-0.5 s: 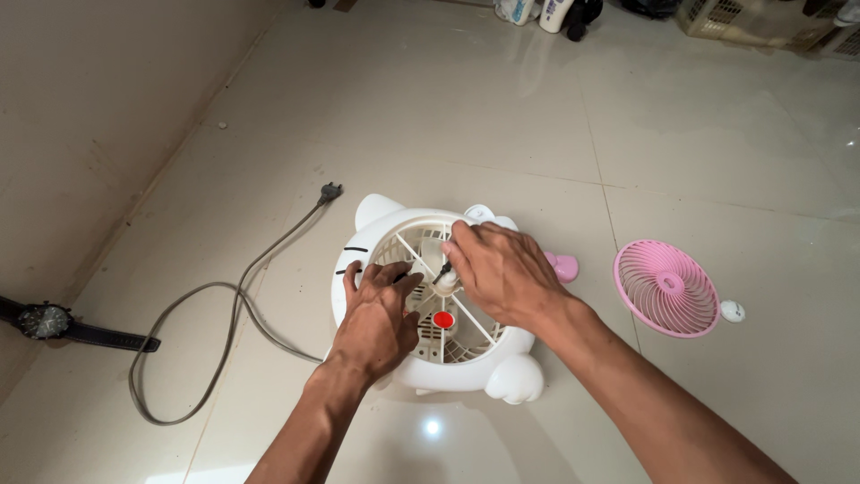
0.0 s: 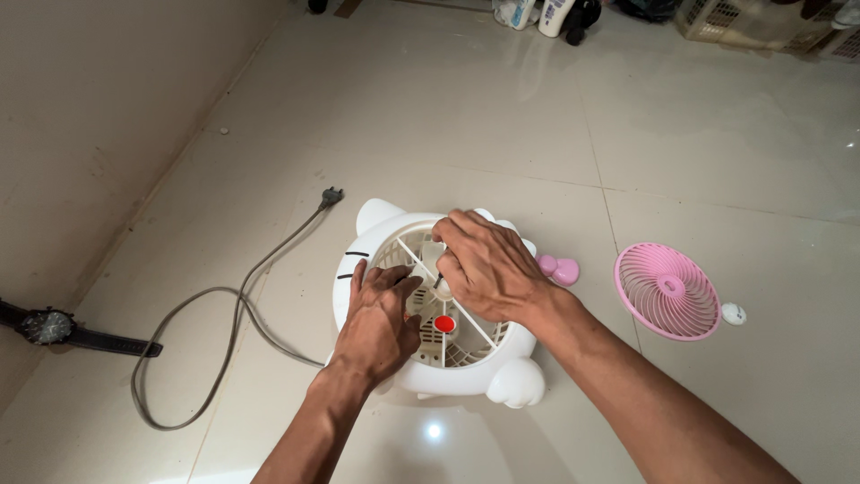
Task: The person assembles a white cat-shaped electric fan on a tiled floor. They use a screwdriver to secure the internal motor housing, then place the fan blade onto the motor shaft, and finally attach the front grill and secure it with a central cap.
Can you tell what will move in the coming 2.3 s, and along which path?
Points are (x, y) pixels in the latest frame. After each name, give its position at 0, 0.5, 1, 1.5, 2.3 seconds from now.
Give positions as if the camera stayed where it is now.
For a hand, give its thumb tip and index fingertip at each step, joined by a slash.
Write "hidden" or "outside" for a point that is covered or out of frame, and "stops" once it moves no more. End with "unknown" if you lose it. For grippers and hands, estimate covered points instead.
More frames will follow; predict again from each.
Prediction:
right hand: (440, 248)/(437, 238) (442, 247)/(450, 242) (442, 240)/(445, 241) (444, 250)/(448, 246) (442, 264)/(442, 256)

